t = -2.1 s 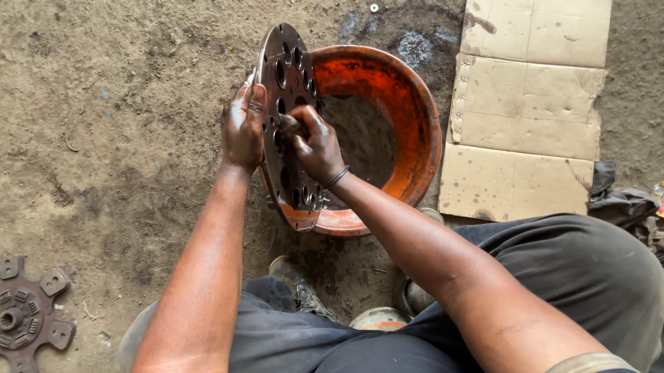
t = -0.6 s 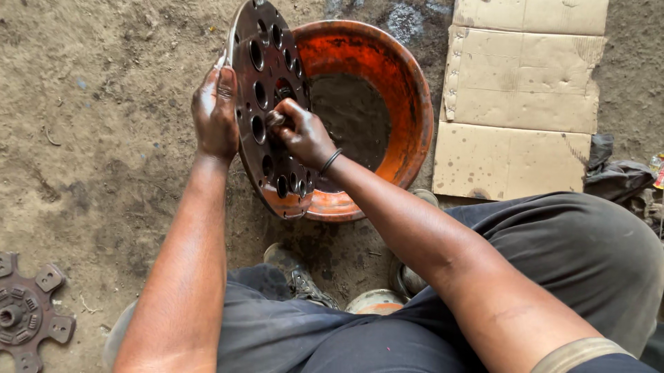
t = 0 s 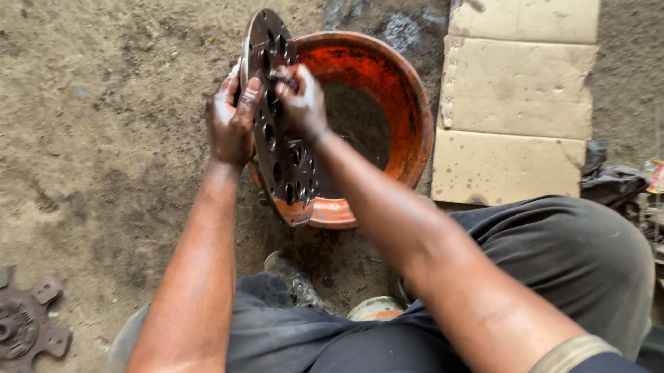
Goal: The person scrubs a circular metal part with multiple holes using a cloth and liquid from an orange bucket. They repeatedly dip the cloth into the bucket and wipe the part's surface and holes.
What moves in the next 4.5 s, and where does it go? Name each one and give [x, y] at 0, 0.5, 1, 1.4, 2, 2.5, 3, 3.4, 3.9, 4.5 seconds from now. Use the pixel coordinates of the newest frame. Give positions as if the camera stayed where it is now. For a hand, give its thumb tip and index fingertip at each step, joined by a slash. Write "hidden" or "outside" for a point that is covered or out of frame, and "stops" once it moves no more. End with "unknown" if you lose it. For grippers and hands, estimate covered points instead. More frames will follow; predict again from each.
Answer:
small dark wet cloth: [281, 75] [268, 80] [260, 64] [240, 47] [267, 72] [255, 64] [252, 79] [253, 49] [259, 50] [348, 176]
left hand: [252, 77]/[259, 67] [254, 81]/[257, 62] [249, 78]/[253, 61] [235, 75]/[251, 72] [230, 81]/[253, 83] [222, 82]/[249, 78] [225, 80]/[251, 90] [224, 81]/[255, 72] [229, 81]/[255, 81] [235, 91]/[248, 93]
right hand: [280, 87]/[285, 80] [280, 93]/[273, 71] [274, 88]/[267, 63] [250, 66]/[250, 49] [267, 79]/[268, 63] [260, 71]/[260, 58] [258, 100]/[257, 88] [262, 64]/[256, 50] [271, 61]/[268, 46] [356, 186]/[355, 181]

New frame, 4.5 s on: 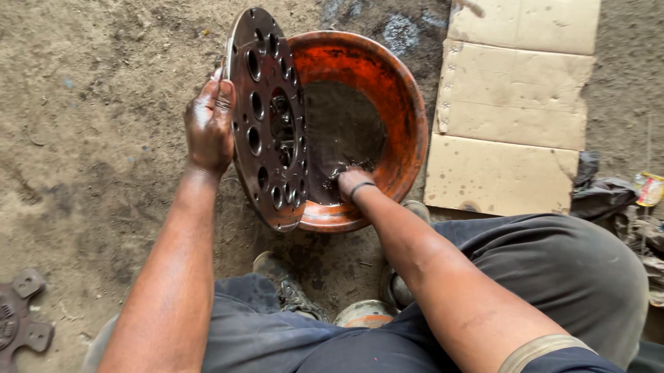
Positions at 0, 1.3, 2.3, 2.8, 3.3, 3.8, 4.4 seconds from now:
small dark wet cloth: [340, 173] [248, 102] [259, 110] [266, 106] [263, 115] [269, 124] [259, 107]
left hand: [226, 84]/[239, 86] [225, 93]/[218, 63] [217, 70]/[234, 72] [228, 86]/[227, 66] [218, 66]/[226, 62] [223, 84]/[226, 70] [239, 83]/[241, 72]
right hand: [348, 184]/[347, 179] [254, 116]/[258, 90] [264, 117]/[258, 95] [266, 109]/[268, 93] [275, 148]/[267, 112] [275, 143]/[262, 111] [269, 130]/[260, 107]

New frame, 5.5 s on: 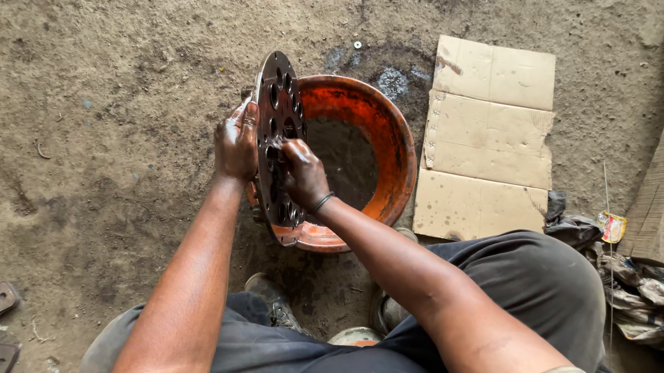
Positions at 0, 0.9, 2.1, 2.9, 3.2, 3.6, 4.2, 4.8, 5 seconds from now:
small dark wet cloth: [278, 148] [358, 179] [322, 208] [265, 173] [271, 88] [281, 163] [276, 176] [356, 175] [338, 203]
left hand: [254, 113]/[254, 107] [250, 104]/[262, 111] [251, 100]/[263, 104] [236, 99]/[250, 103] [245, 100]/[263, 116] [242, 101]/[257, 101] [234, 100]/[249, 111] [258, 109]/[262, 100] [261, 111]/[264, 101]
right hand: [287, 161]/[281, 145] [350, 203]/[347, 185] [329, 212]/[324, 203] [265, 181]/[269, 166] [265, 105]/[275, 94] [281, 170]/[287, 162] [276, 182]/[286, 169] [349, 187]/[349, 180] [339, 218]/[337, 212]

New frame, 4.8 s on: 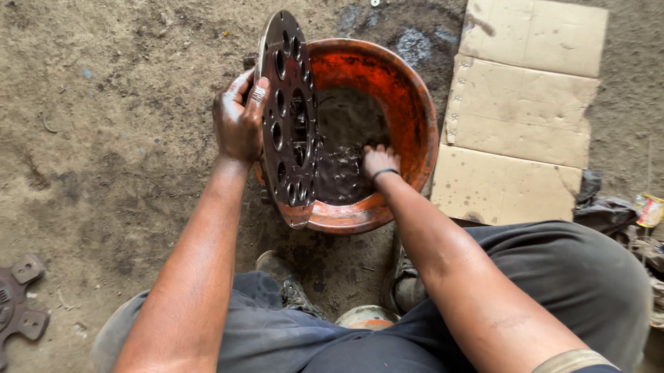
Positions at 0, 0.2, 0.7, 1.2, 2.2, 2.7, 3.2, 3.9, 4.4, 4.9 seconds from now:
round perforated metal plate: [287, 119] [290, 117] [295, 114] [294, 107] [297, 109] [301, 106] [298, 110] [298, 112] [299, 115] [302, 117]
small dark wet cloth: [373, 148] [354, 177] [353, 176] [298, 126] [295, 89] [298, 81] [297, 104] [300, 138] [301, 155] [356, 179]
left hand: [264, 78]/[268, 68] [268, 81]/[271, 69] [271, 81]/[274, 70] [279, 81]/[257, 50] [280, 86]/[280, 65] [286, 84]/[288, 69] [283, 80]/[288, 75] [283, 81]/[287, 74] [286, 87]/[290, 80] [289, 89]/[293, 78]
right hand: [365, 161]/[366, 153] [355, 193]/[353, 186] [347, 190]/[347, 182] [297, 138]/[300, 118] [301, 99]/[299, 85] [303, 91]/[299, 80] [301, 115]/[298, 104] [305, 142]/[303, 138] [311, 149]/[311, 145] [355, 195]/[356, 185]

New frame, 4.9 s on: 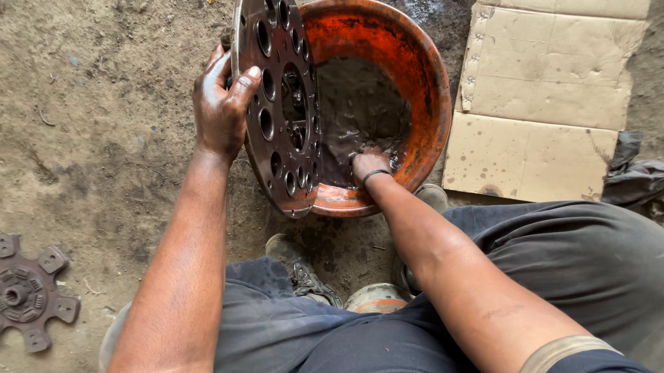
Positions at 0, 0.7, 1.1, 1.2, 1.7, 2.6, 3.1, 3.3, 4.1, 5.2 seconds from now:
small dark wet cloth: [360, 154] [344, 153] [333, 134] [311, 145] [303, 168] [303, 177] [302, 172] [301, 169] [307, 170] [332, 156]
left hand: [257, 70]/[264, 56] [256, 65]/[262, 53] [247, 56]/[241, 45] [248, 53]/[222, 45] [239, 55]/[239, 68] [234, 55]/[236, 69] [241, 55]/[240, 64] [233, 52]/[233, 62] [241, 56]/[240, 62] [230, 55]/[233, 64]
right hand: [360, 172]/[360, 161] [345, 155]/[346, 154] [330, 135]/[333, 135] [314, 146]/[315, 143] [314, 185]/[296, 168] [323, 196]/[300, 174] [311, 188]/[296, 184] [314, 184]/[300, 174] [315, 183]/[297, 168] [349, 151]/[351, 152]

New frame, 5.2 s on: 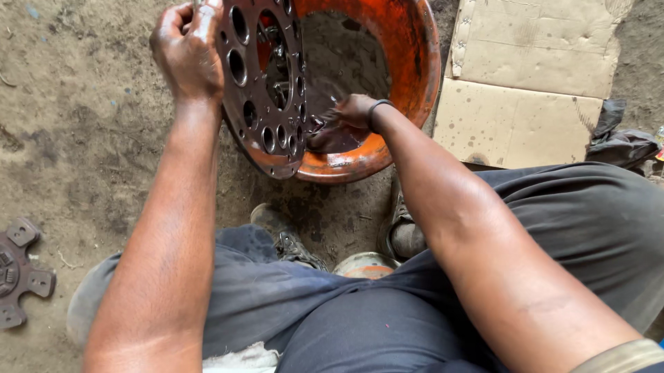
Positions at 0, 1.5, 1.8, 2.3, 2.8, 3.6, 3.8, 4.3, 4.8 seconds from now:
round perforated metal plate: [260, 66] [254, 56] stops
small dark wet cloth: [319, 126] [282, 139] [280, 133] [291, 121] [272, 125] [277, 150] [279, 133] [276, 131] [285, 141]
right hand: [337, 121]/[338, 123] [295, 165]/[268, 133] [295, 142]/[270, 134] [297, 127]/[292, 117] [282, 136]/[269, 121] [288, 165]/[265, 145] [291, 146]/[273, 137] [287, 132]/[279, 120] [301, 156]/[270, 132]

